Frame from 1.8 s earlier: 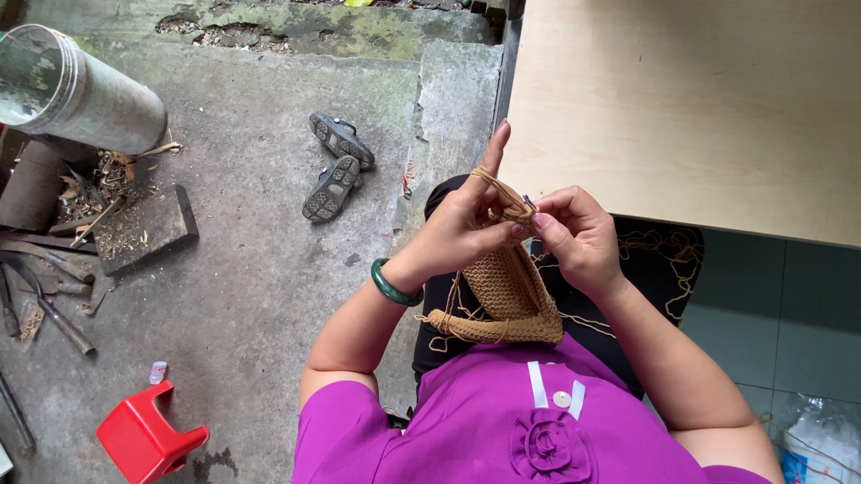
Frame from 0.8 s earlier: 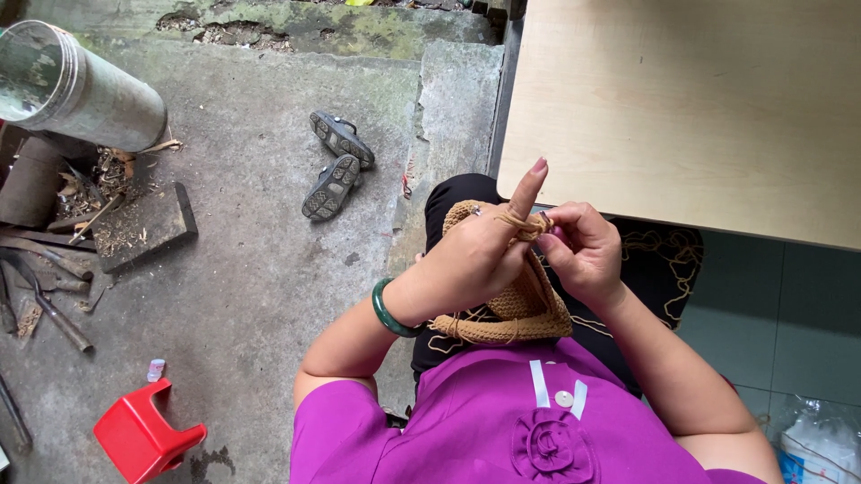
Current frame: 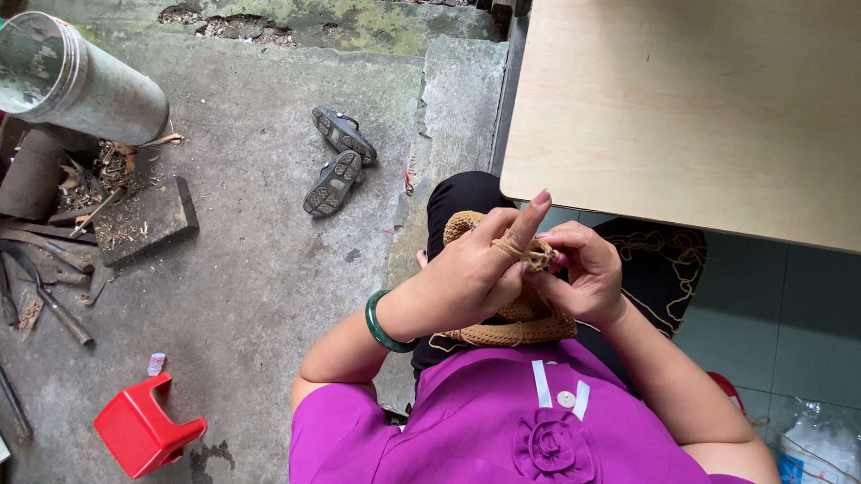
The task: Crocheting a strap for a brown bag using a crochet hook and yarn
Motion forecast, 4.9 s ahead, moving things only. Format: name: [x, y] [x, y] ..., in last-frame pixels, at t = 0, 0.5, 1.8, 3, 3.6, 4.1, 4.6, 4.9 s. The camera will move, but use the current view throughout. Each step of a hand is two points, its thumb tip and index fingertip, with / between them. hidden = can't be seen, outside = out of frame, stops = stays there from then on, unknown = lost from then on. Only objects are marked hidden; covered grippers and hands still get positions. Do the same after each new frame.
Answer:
brown crocheted bag with strap and yarn: [518, 298] [514, 296] [503, 277] [509, 274] [507, 266] [513, 269] [533, 244] [502, 291]
pink-handled crochet hook: [557, 258] [554, 280] [539, 303] [535, 223] [532, 212] [546, 230] [577, 261] [569, 243]
left hand: [524, 263]/[551, 200] [513, 279]/[530, 219] [497, 314]/[532, 308] [449, 208]/[443, 182] [454, 225]/[476, 231] [489, 247]/[487, 221] [536, 263]/[501, 195] [531, 258]/[538, 143]
right hand: [526, 277]/[544, 240] [521, 295]/[542, 265] [524, 299]/[539, 299] [511, 241]/[506, 216] [514, 226]/[516, 194] [516, 235]/[526, 214] [575, 274]/[593, 241] [568, 260]/[571, 226]

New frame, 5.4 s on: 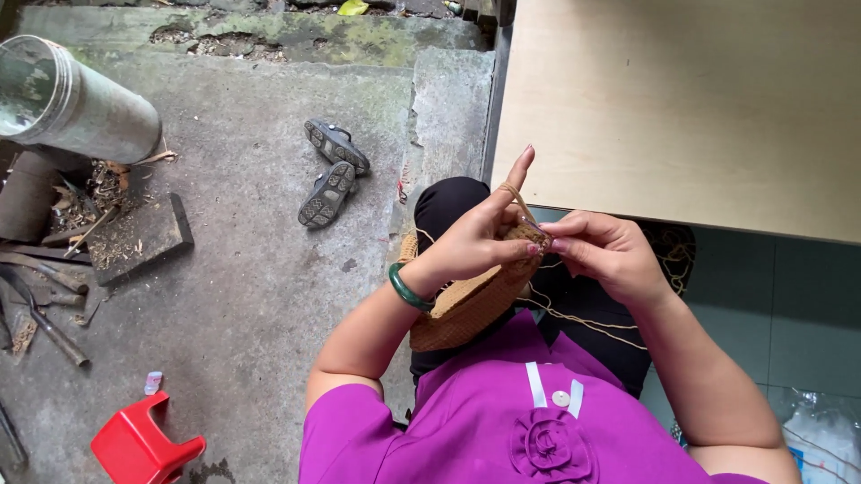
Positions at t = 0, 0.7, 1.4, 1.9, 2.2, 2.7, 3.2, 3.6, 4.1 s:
brown crocheted bag with strap and yarn: [482, 296] [494, 303] [506, 304] [507, 305] [507, 308] [508, 307] [507, 309] stops
pink-handled crochet hook: [552, 238] [553, 238] [575, 248] [581, 271] [573, 266] [569, 242] [569, 262] [590, 277] [589, 274]
left hand: [534, 249]/[526, 158] [537, 247]/[514, 161] [542, 262]/[526, 173] [539, 263]/[547, 194] [547, 269]/[556, 248] [541, 278]/[541, 204] [543, 284]/[525, 176] [546, 284]/[544, 188] [545, 275]/[548, 187]
right hand: [557, 244]/[549, 228] [556, 246]/[549, 219] [577, 253]/[566, 244] [593, 279]/[581, 262] [572, 265]/[562, 242] [573, 248]/[562, 232] [575, 273]/[561, 257] [614, 283]/[566, 271] [604, 277]/[563, 261]

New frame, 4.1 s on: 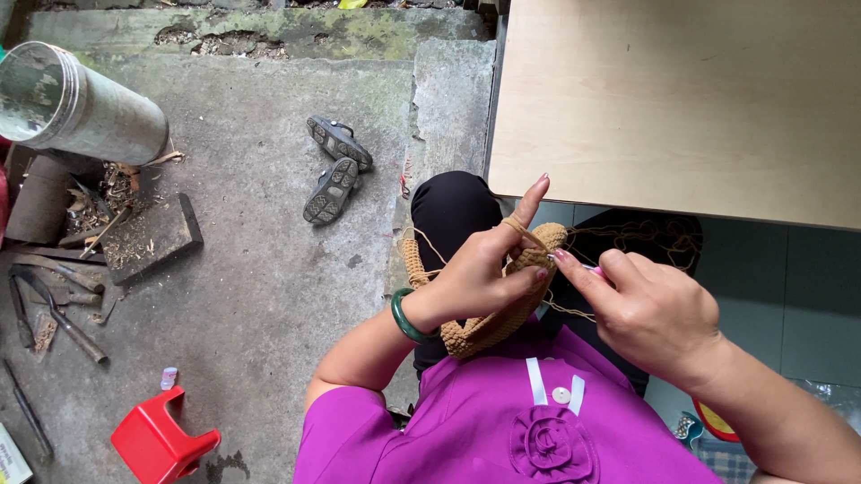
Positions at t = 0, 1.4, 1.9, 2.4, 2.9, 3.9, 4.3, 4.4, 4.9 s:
brown crocheted bag with strap and yarn: [500, 309] [511, 309] [503, 314] [515, 307] [516, 306] [500, 301] [467, 301] [470, 303] [472, 313]
pink-handled crochet hook: [587, 268] [585, 262] [569, 277] [576, 259] [595, 267] [568, 262] [551, 238] [554, 236] [576, 248]
left hand: [541, 269]/[542, 180] [562, 279]/[562, 183] [554, 290]/[588, 204] [556, 281]/[554, 176] [551, 288]/[564, 191] [538, 278]/[537, 250] [518, 254]/[523, 224] [526, 253]/[541, 204] [538, 248]/[536, 237]
right hand: [603, 270]/[560, 255] [595, 274]/[574, 253] [583, 289]/[557, 257] [579, 268]/[588, 234] [599, 271]/[600, 265] [573, 268]/[553, 242] [552, 247]/[538, 230] [561, 245]/[544, 227] [589, 255]/[554, 238]

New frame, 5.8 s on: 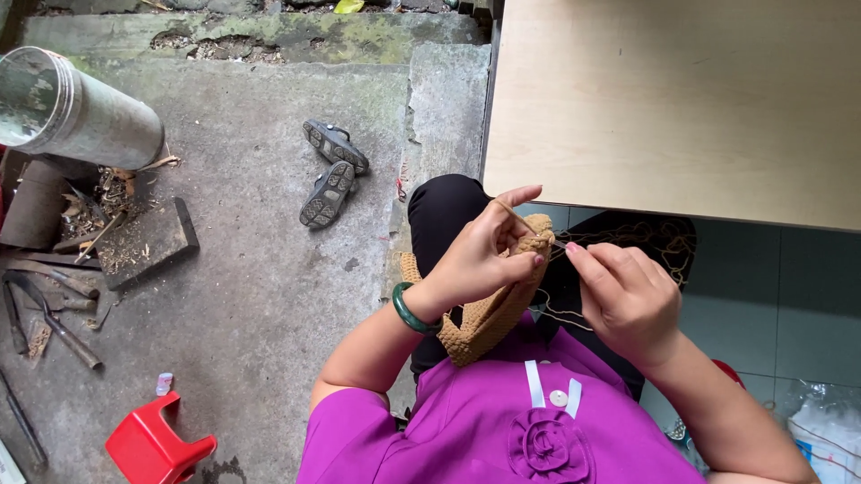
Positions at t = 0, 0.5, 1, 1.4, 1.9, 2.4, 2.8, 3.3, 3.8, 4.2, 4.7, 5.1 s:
brown crocheted bag with strap and yarn: [491, 307] [513, 304] [496, 309] [511, 304] [502, 306] [482, 255] [439, 272] [446, 262] [448, 260] [470, 268] [464, 261] [464, 261]
pink-handled crochet hook: [572, 249] [576, 256] [563, 257] [565, 254] [590, 268] [487, 264] [528, 236] [571, 233] [552, 224] [549, 223] [557, 234] [558, 234]
left hand: [535, 259]/[534, 187] [523, 264]/[571, 225] [536, 260]/[574, 231] [546, 274]/[560, 226] [529, 281]/[575, 250] [486, 274]/[497, 222] [513, 247]/[529, 197] [530, 224]/[545, 211] [528, 217]/[556, 175] [530, 226]/[521, 154] [523, 218]/[534, 203] [547, 238]/[555, 168]
right hand: [585, 262]/[570, 250] [579, 261]/[576, 241] [562, 259]/[540, 240] [566, 257]/[562, 244] [614, 273]/[595, 267] [510, 270]/[483, 257] [540, 244]/[527, 235] [578, 243]/[549, 228] [554, 230]/[542, 210] [540, 228]/[552, 212] [572, 239]/[558, 229] [556, 237]/[551, 208]

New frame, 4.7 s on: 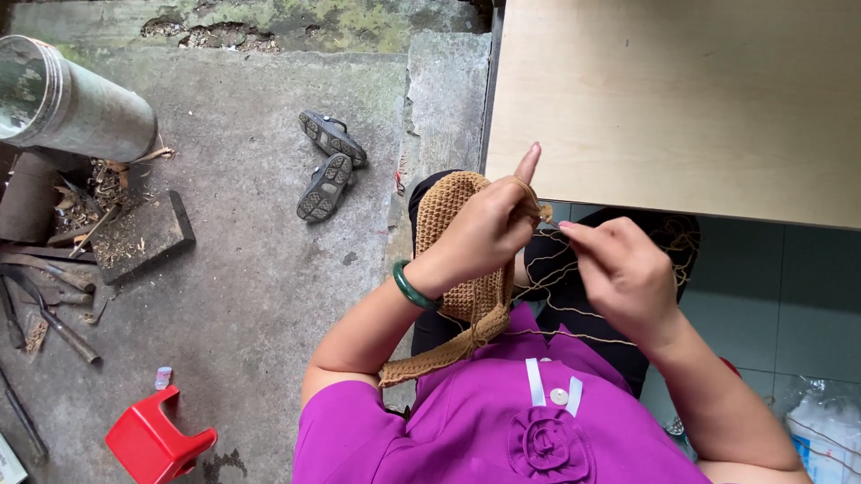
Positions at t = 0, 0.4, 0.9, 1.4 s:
brown crocheted bag with strap and yarn: [467, 262] [467, 261] [472, 271] [490, 288]
left hand: [527, 218]/[539, 202] [551, 238]/[562, 167] [535, 248]/[552, 162] [535, 246]/[532, 225]
right hand: [577, 239]/[564, 229] [560, 236]/[555, 207] [567, 242]/[563, 215] [564, 244]/[588, 221]

